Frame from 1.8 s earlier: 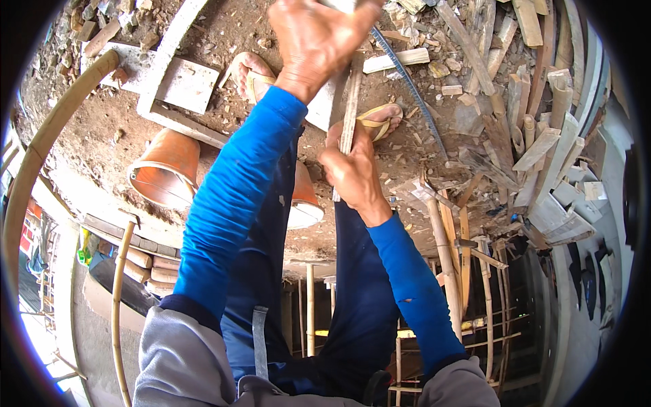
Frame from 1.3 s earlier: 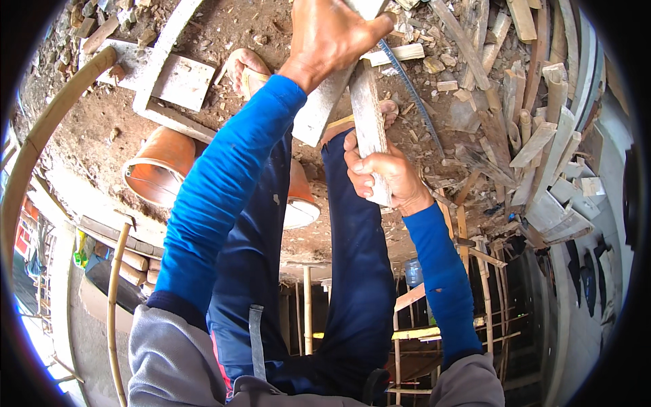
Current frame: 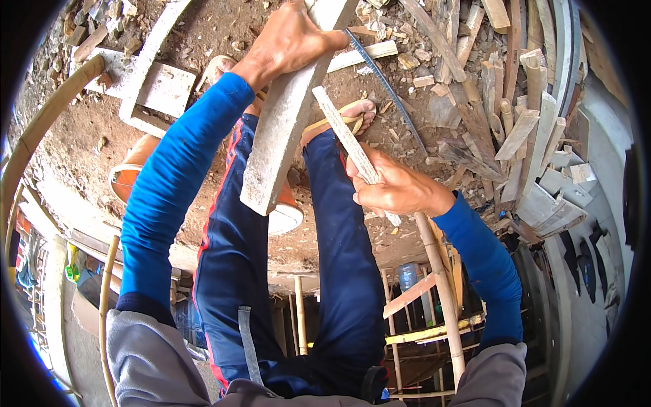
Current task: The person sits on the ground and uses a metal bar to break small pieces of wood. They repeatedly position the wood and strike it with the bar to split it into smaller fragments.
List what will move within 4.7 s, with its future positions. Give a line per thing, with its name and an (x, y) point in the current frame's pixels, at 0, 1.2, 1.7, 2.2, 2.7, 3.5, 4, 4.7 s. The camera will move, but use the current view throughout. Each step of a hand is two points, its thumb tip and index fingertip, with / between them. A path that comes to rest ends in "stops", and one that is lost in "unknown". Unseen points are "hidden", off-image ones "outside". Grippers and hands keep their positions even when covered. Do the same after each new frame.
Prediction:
thick whitish wooden plank: (295, 92) (301, 29) (277, 35) (263, 37) stops
short flat gray board: (353, 150) (338, 79) (287, 75) (261, 74) (256, 56) (272, 61) stops
ribbed metal crowbar: (382, 79) (382, 79) (382, 79) (367, 63) (384, 116) (344, 136) (347, 134) (362, 164)
left hand: (341, 37)/(319, 19) (331, 35)/(297, 20) (272, 20)/(262, 24) (257, 35)/(234, 39) (268, 59)/(232, 40) (283, 74)/(257, 35) (287, 74)/(261, 36) (292, 72)/(259, 39)
right hand: (364, 198)/(354, 180) (324, 92)/(335, 103) (259, 89)/(291, 85) (391, 105)/(404, 98) (408, 195)/(412, 191) (391, 234)/(396, 172) (403, 236)/(405, 169) (399, 252)/(406, 205)

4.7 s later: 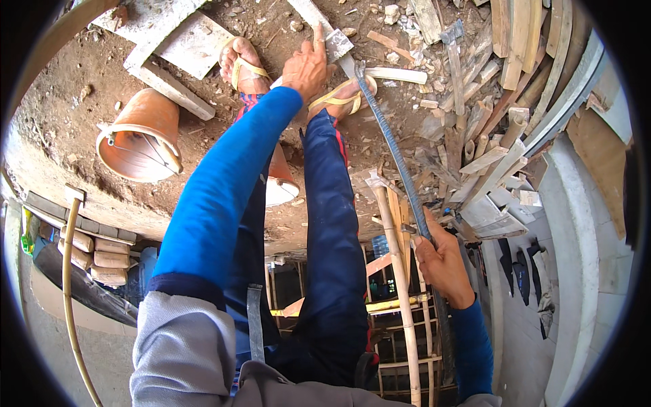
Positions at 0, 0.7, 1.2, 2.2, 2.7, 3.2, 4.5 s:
short flat gray board: (323, 53) (321, 52) (326, 46) (327, 49) (317, 47) (309, 60) (333, 51)
ribbed metal crowbar: (406, 178) (419, 164) (421, 157) (408, 124) (388, 103) (398, 132) (446, 144)
short pale wooden stick: (396, 74) (396, 74) (396, 74) (396, 74) (396, 74) (396, 74) (345, 57)
left hand: (334, 66)/(315, 24) (326, 58)/(307, 52) (329, 53)/(310, 49) (330, 54)/(313, 52) (325, 51)/(304, 49) (336, 86)/(333, 69) (333, 60)/(323, 53)
right hand: (420, 241)/(424, 210) (439, 250)/(447, 215) (443, 237)/(450, 199) (433, 179)/(436, 166) (423, 158)/(424, 142) (435, 200)/(432, 185) (481, 226)/(477, 193)

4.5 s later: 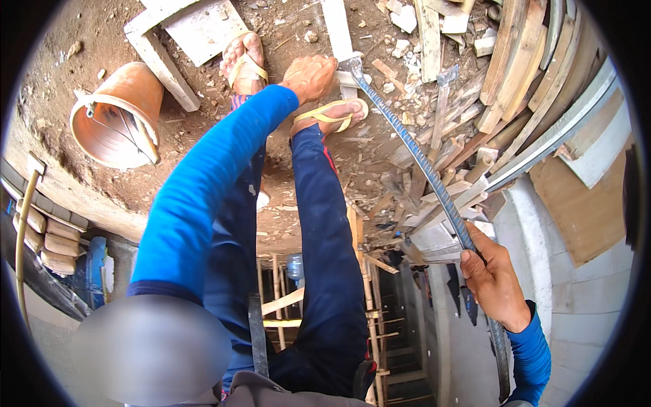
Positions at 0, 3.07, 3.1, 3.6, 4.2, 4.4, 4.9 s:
thick whitish wooden plank: (341, 43) (341, 43) (341, 43) (341, 43) (334, 57) (345, 87) (368, 127)
short flat gray board: (338, 69) (345, 56) (346, 54) (325, 119) (314, 129) stops
ribbed metal crowbar: (432, 178) (404, 184) (406, 180) (421, 173) (430, 182) (405, 169) (396, 115)
short pale wooden stick: (348, 78) (335, 70) (335, 69) (314, 133) (306, 118) stops
left hand: (336, 78)/(327, 69) (321, 83)/(311, 51) (330, 82)/(319, 46) (301, 140)/(301, 121) (335, 46)/(316, 43) (334, 87)/(327, 78) (336, 118)/(343, 99)
right hand: (463, 251)/(458, 224) (399, 233)/(394, 236) (401, 231)/(395, 232) (421, 220)/(421, 209) (425, 215)/(427, 204) (395, 213)/(396, 210) (393, 143)/(396, 145)

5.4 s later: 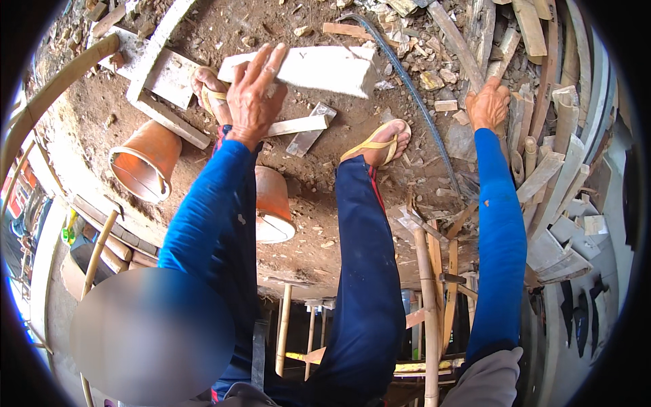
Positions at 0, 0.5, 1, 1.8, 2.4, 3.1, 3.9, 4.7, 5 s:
thick whitish wooden plank: (300, 69) (323, 18) (205, 51) (249, 73) (252, 61) (251, 62) (244, 55) stops
wooden-handled hatchet: (458, 43) (448, 75) (336, 90) (371, 127) (416, 83) (438, 44) stops
long tan wooden beam: outside outside outside outside outside outside hidden outside (333, 30)
left hand: (280, 84)/(285, 46) (327, 52)/(296, 25) (229, 45)/(199, 55) (279, 71)/(244, 79) (274, 74)/(240, 66) (266, 73)/(234, 64) (258, 66)/(228, 60) stops
right hand: (473, 92)/(492, 84) (442, 141)/(449, 127) (350, 171)/(354, 161) (356, 185)/(364, 184) (412, 142)/(415, 139) outside outside (376, 18)/outside (369, 137)/(351, 125)

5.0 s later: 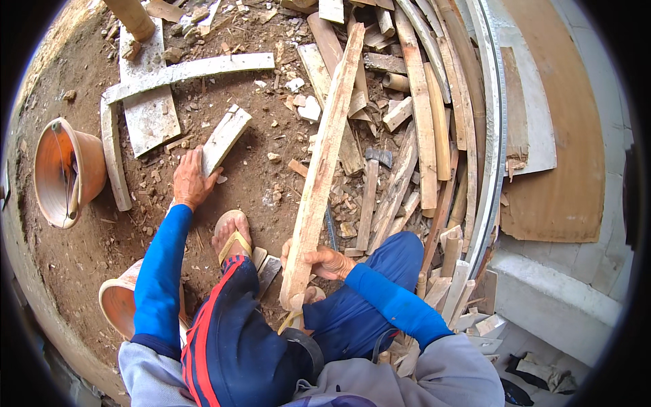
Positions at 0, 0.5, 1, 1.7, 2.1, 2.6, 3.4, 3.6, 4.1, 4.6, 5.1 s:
thick whitish wooden plank: (215, 153) (212, 151) (210, 154) (230, 146) (249, 134) (254, 132) (258, 134) (257, 136) (255, 137) (258, 136) (271, 140)
ribbed metal crowbar: (332, 229) (332, 229) (332, 229) (332, 229) (334, 218) (321, 217) stops
wooden-handled hatchet: (368, 198) (368, 198) (368, 198) (368, 198) (368, 198) (369, 194) (325, 123) (328, 112) (341, 115) (365, 125) (360, 167)
long tan wooden beam: (323, 163) (309, 171) (285, 169) (277, 160) stops
left hand: (219, 170)/(200, 146) (220, 167)/(200, 144) (219, 167)/(199, 145) (233, 162)/(221, 133) (249, 150)/(241, 120) (256, 149)/(250, 122) (262, 146)/(255, 126) (262, 147)/(254, 125) (260, 146)/(252, 126) (266, 146)/(256, 124) (276, 161)/(274, 138)
right hand: (305, 260)/(282, 250) (303, 254)/(312, 240) (296, 246)/(311, 226) (330, 233)/(346, 226) (333, 241)/(342, 233) (359, 209)/(363, 202) (352, 155)/(359, 138) (349, 153)/(359, 131) (354, 153)/(361, 136) (370, 149)/(379, 137) (313, 109)/(309, 104)

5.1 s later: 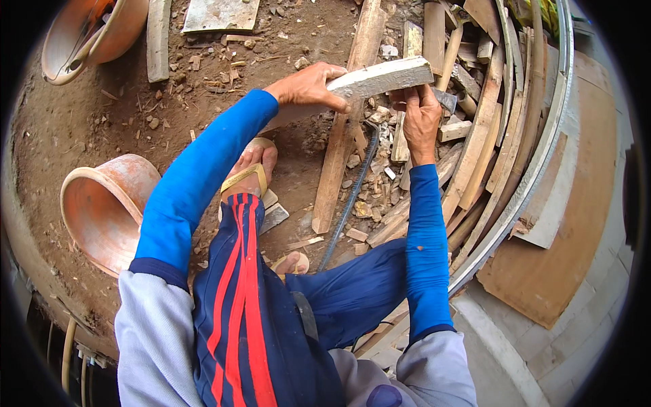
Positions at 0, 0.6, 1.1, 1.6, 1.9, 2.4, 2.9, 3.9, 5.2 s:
thick whitish wooden plank: (351, 89) (377, 107) (371, 106) (360, 91) (347, 74) (359, 86) (338, 75) (359, 109) (348, 113)
small metal nail: hidden hidden hidden hidden hidden (388, 89) (363, 76) (390, 119) (388, 125)
left hand: (349, 111)/(350, 88) (382, 128)/(375, 116) (376, 134)/(364, 118) (361, 126)/(339, 104) (365, 100)/(328, 58) (361, 111)/(352, 65) (346, 101)/(332, 59) (356, 132)/(357, 86) (348, 139)/(351, 94)
right hand: (409, 85)/(403, 77) (430, 88)/(424, 93) (430, 86)/(425, 93) (411, 74)/(413, 78) (378, 66)/(393, 78) (388, 93)/(393, 111) (359, 82)/(367, 104) (392, 124)/(393, 151) (392, 125)/(408, 153)

